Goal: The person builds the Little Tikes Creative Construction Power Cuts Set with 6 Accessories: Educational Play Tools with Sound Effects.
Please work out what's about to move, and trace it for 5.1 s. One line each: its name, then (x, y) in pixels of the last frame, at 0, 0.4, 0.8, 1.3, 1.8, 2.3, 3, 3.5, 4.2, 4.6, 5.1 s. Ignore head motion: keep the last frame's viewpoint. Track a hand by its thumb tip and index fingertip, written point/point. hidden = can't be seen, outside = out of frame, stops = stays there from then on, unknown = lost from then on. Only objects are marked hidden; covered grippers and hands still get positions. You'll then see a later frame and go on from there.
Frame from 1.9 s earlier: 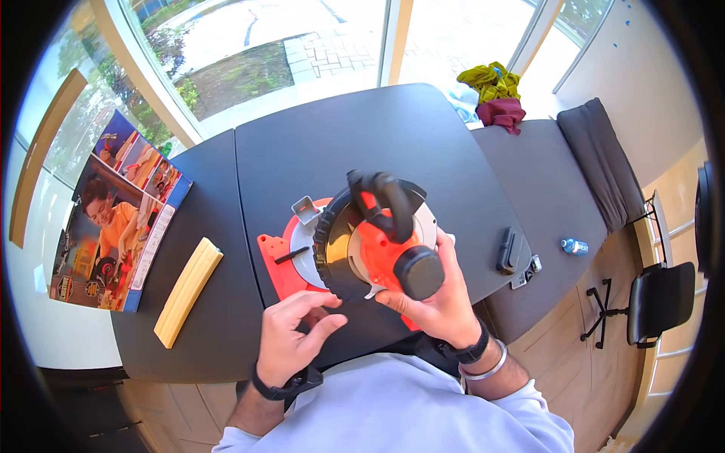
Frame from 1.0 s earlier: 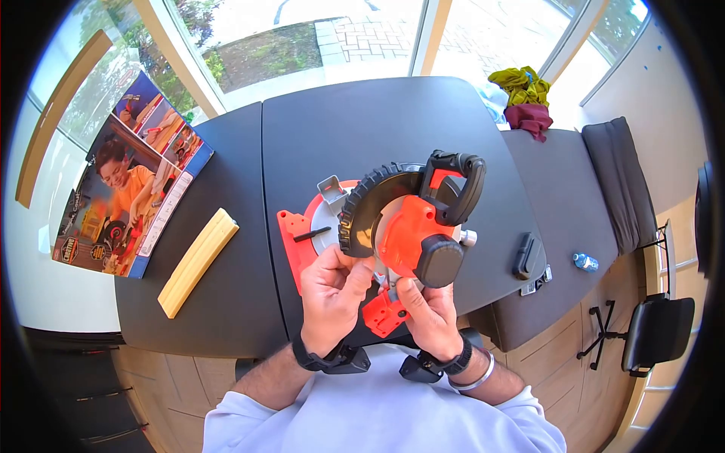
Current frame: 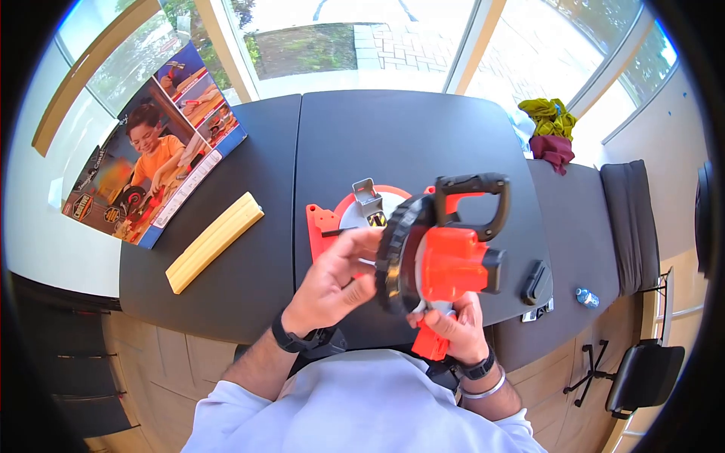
red and black toy saw head: (436, 255) (374, 278) (355, 256) (409, 278) (449, 262) (405, 221) (391, 202) (401, 196) (396, 207) stops
red toy saw base with grey turntable: (365, 226) (365, 226) (365, 226) (365, 226) (365, 226) (415, 254) (404, 246) (402, 242) (384, 248) stops
left hand: (374, 281)/(382, 237) (398, 345)/(386, 256) (392, 306)/(383, 238) (361, 279)/(373, 246) (377, 266)/(381, 217) (376, 196)/(378, 166) (371, 201)/(372, 175) (370, 200)/(370, 176) (355, 199)/(368, 180) (365, 198)/(364, 181) (356, 198)/(353, 181)
right hand: (429, 317)/(423, 283) (400, 319)/(394, 270) (416, 297)/(438, 241) (471, 315)/(498, 248) (514, 270)/(506, 254) (468, 247)/(489, 227) (455, 202)/(471, 177) (454, 190)/(468, 162) (445, 206)/(448, 170) (442, 214)/(437, 185) (440, 212)/(438, 179)

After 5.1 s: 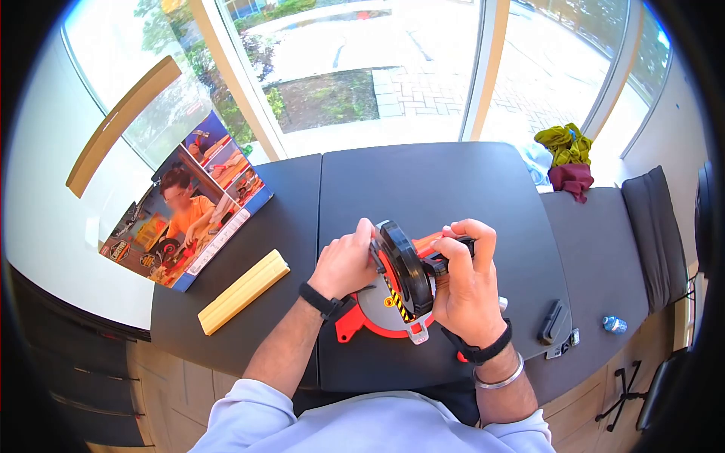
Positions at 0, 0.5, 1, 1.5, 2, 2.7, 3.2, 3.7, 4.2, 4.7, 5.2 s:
red toy saw base with grey turntable: (387, 306) (387, 306) (387, 308) (385, 310) (385, 310) (396, 299) (403, 298) (405, 303) (403, 305) (390, 286) (390, 270)
left hand: (371, 256)/(368, 241) (384, 256)/(382, 241) (382, 254)/(376, 244) (386, 255)/(378, 246) (385, 252)/(378, 244) (359, 251)/(369, 235) (371, 247)/(374, 237) (373, 250)/(373, 239) (371, 250)/(372, 240) (364, 236)/(370, 222) (361, 245)/(372, 224)
right hand: (443, 269)/(435, 242) (444, 271)/(435, 244) (445, 273)/(435, 243) (445, 276)/(438, 251) (445, 279)/(442, 255) (459, 273)/(443, 253) (463, 271)/(446, 252) (453, 271)/(450, 256) (440, 266)/(450, 258) (450, 268)/(441, 257) (448, 311)/(441, 295)

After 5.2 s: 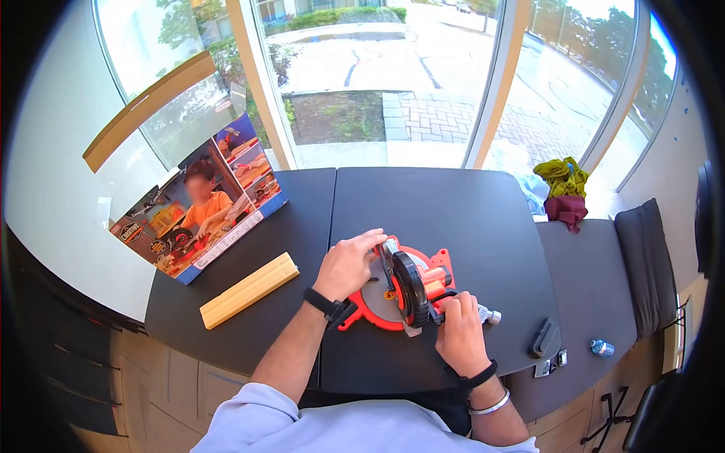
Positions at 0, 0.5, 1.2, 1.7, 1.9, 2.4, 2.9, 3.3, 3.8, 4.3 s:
red and black toy saw head: (412, 285) (412, 269) (413, 263) stops
toy wooden plank: (249, 290) (249, 290) (254, 288) (371, 320) (393, 306) (404, 304) stops
left hand: (372, 254)/(383, 235) (340, 272)/(342, 241) (255, 303)/(252, 275) (364, 339)/(377, 310) (390, 323)/(403, 301) (396, 317)/(419, 297) (394, 315)/(414, 295) (393, 315)/(420, 295) stops
right hand: (448, 319)/(443, 303) (452, 292)/(456, 266) (466, 307)/(501, 268) (457, 327)/(465, 314) (469, 329)/(482, 319) (470, 338)/(494, 313) (477, 336)/(481, 320) (460, 329)/(484, 320) (451, 318)/(483, 312) (450, 322)/(485, 313)

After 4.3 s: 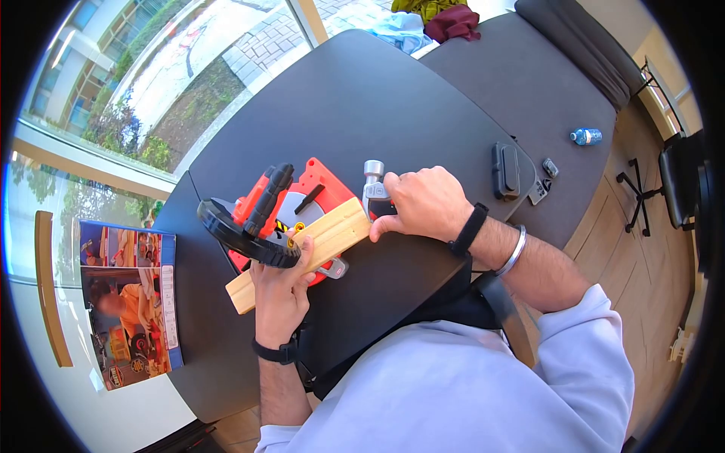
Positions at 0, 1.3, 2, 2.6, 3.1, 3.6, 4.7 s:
right hand: (370, 234)/(408, 193) (394, 222)/(396, 177) (399, 212)/(407, 193) (399, 210)/(399, 197) (399, 207)/(394, 201) (404, 213)/(398, 192) (403, 208)/(399, 197)

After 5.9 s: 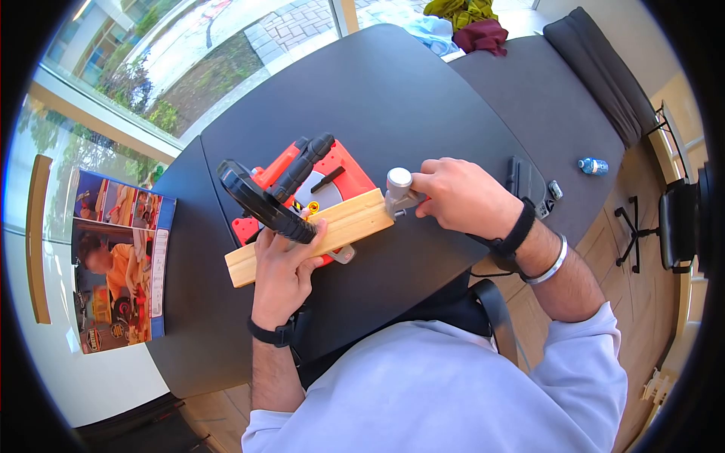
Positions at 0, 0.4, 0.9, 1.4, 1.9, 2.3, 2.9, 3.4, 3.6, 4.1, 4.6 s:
toy wooden plank: (310, 237) (311, 236) (311, 237) (310, 236) (311, 236) (308, 237) (303, 239) (327, 271) (360, 248) (421, 199) (336, 220)
toy claw hammer with red and black handle: (417, 196) (408, 194) (403, 193) (441, 159) (448, 182) (443, 187) (437, 184) stops
small grey toy nail: (400, 212) (402, 211) (446, 162) (490, 110) hidden hidden hidden hidden hidden hidden hidden
left hand: (314, 254)/(325, 221) (315, 254)/(328, 222) (314, 254)/(326, 220) (315, 254)/(325, 220) (315, 255)/(324, 223) (312, 256)/(324, 223) (318, 258)/(322, 239) (351, 287)/(349, 248) (346, 290)/(334, 247) (305, 292)/(288, 261) (299, 288)/(280, 257)
right hand: (424, 203)/(421, 189) (421, 197)/(416, 191) (413, 191)/(415, 191) (440, 173)/(437, 156) (437, 189)/(453, 182) (428, 195)/(450, 190) (427, 190)/(447, 184) (400, 259)/(370, 212) (438, 228)/(408, 188) (498, 192)/(483, 153) (416, 194)/(386, 152)

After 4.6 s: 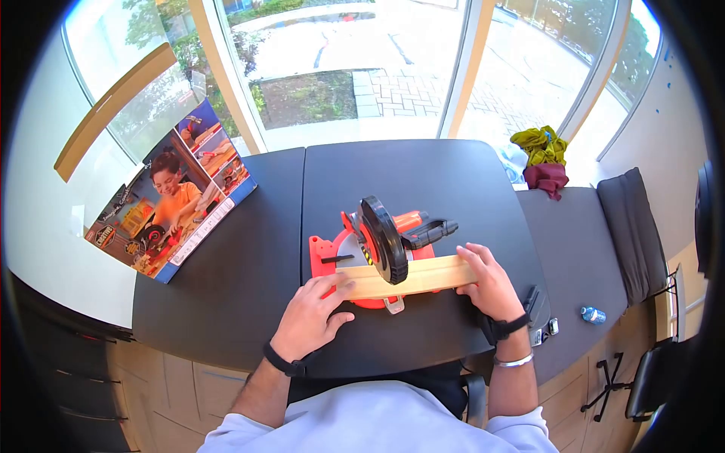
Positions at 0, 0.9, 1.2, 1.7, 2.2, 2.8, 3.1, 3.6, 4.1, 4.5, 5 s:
left hand: (351, 314)/(351, 284) (338, 304)/(339, 271) (342, 303)/(342, 269) (331, 303)/(328, 269) (333, 317)/(329, 293) (343, 371)/(342, 353) (371, 404)/(375, 389) (371, 392)/(376, 380) (372, 389)/(375, 377) (374, 390)/(373, 381) (373, 390)/(371, 383)
right hand: (464, 285)/(460, 246) (461, 288)/(468, 268) (480, 298)/(489, 277) (477, 301)/(486, 282) (463, 315)/(475, 312) (436, 367)/(446, 366) (392, 399)/(400, 395) (377, 382)/(383, 376) (378, 380)/(384, 374) (376, 383)/(378, 377) (374, 386)/(377, 379)

